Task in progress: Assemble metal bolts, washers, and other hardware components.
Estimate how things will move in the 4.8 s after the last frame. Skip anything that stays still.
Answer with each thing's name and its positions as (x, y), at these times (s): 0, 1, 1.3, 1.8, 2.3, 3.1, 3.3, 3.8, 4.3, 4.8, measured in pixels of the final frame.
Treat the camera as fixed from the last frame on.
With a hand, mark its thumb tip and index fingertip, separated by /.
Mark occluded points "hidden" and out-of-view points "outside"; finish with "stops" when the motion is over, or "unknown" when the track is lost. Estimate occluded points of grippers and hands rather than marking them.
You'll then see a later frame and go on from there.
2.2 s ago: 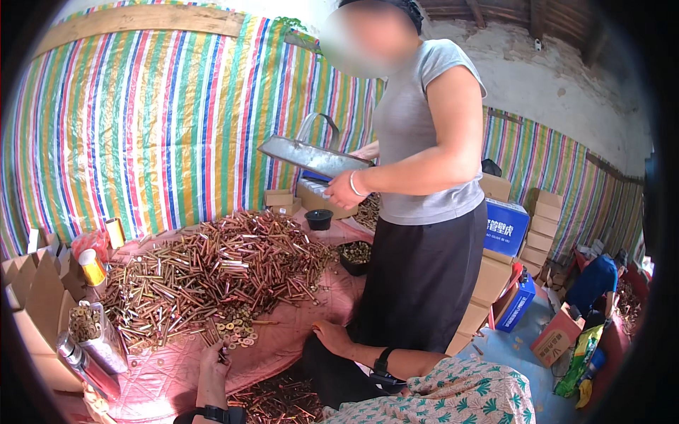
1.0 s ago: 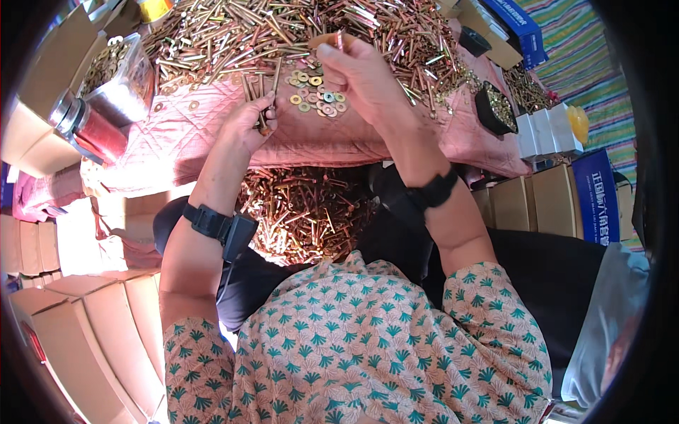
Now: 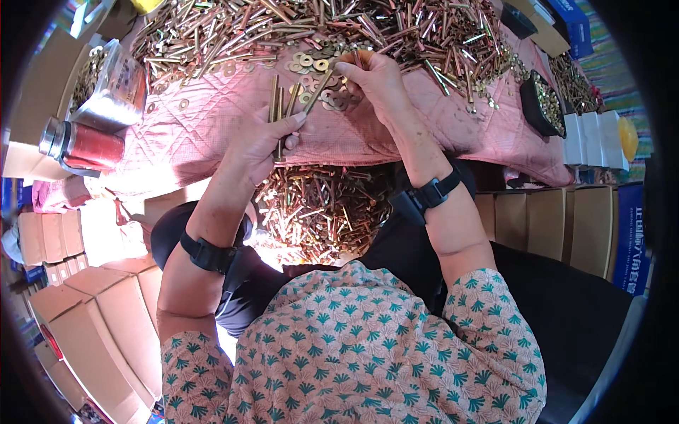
bunch of brass-colored bolts: (281, 108) (281, 99) (286, 104) hidden hidden (257, 106) (257, 108) (260, 112) (267, 113) (280, 109)
long brass-colored bolt: (317, 92) (315, 83) (321, 92) hidden hidden (286, 92) (287, 91) (291, 94) (300, 92) (317, 93)
copper-colored metal sleeve: hidden hidden (361, 63) hidden hidden (288, 87) (289, 87) (292, 91) (301, 90) (318, 91)
left hand: (301, 116)/(302, 109) (302, 107)/(299, 101) (306, 116)/(303, 108) (328, 106)/(321, 87) (309, 101)/(304, 94) (277, 100)/(284, 105) (275, 103)/(285, 109) (279, 105)/(288, 112) (286, 107)/(293, 115) (299, 113)/(303, 107)
right hand: (337, 68)/(338, 66) (360, 52)/(348, 48) (375, 49)/(365, 50) (366, 65)/(365, 68) (330, 81)/(327, 77) (399, 83)/(401, 69) (376, 82)/(374, 77) (369, 75)/(369, 66) (356, 72)/(356, 62) (360, 61)/(351, 52)

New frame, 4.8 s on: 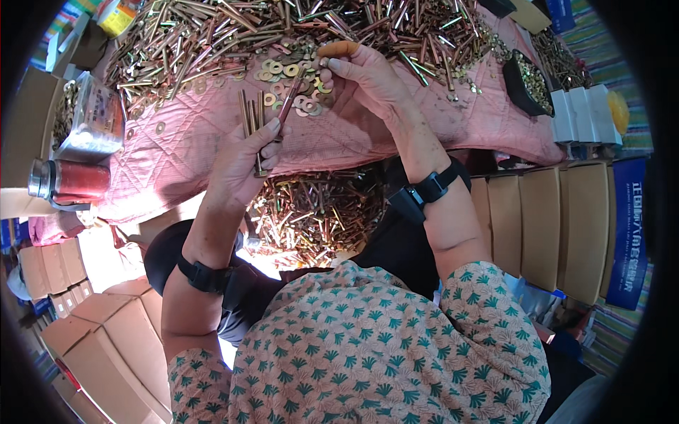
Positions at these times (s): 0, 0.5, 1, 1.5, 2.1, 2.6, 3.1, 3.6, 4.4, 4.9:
bunch of brass-colored bolts: (254, 121) (254, 122) (257, 123) (259, 128) (260, 122) (255, 128) (265, 140) (243, 122) (276, 124) (267, 121)
long brass-colored bolt: (290, 100) (291, 104) (295, 111) (294, 121) (298, 112) (292, 118) (318, 174) hidden hidden hidden
copper-colored metal sleeve: (291, 98) (292, 102) (296, 109) (295, 118) (299, 110) (293, 116) (318, 174) hidden hidden hidden
small hex nut: (324, 63) (307, 75) (315, 83) (319, 88) (315, 90) (311, 92) (351, 176) hidden hidden hidden
long brass-colored bolt: hidden hidden hidden hidden hidden hidden hidden (250, 114) (296, 107) (294, 106)
left hand: (273, 123)/(278, 115) (275, 125)/(276, 118) (279, 129)/(280, 125) (276, 134)/(281, 131) (281, 127)/(284, 120) (273, 137)/(274, 136) (279, 151)/(285, 151) (252, 120)/(264, 110) (294, 127)/(298, 125) (295, 127)/(292, 127)
right hand: (331, 61)/(320, 52) (324, 70)/(316, 58) (326, 83)/(315, 71) (324, 88)/(314, 79) (316, 71)/(319, 71) (310, 88)/(311, 88) (343, 60)/(348, 61) (342, 78)/(342, 68) (310, 85)/(311, 76) (306, 89)/(310, 76)

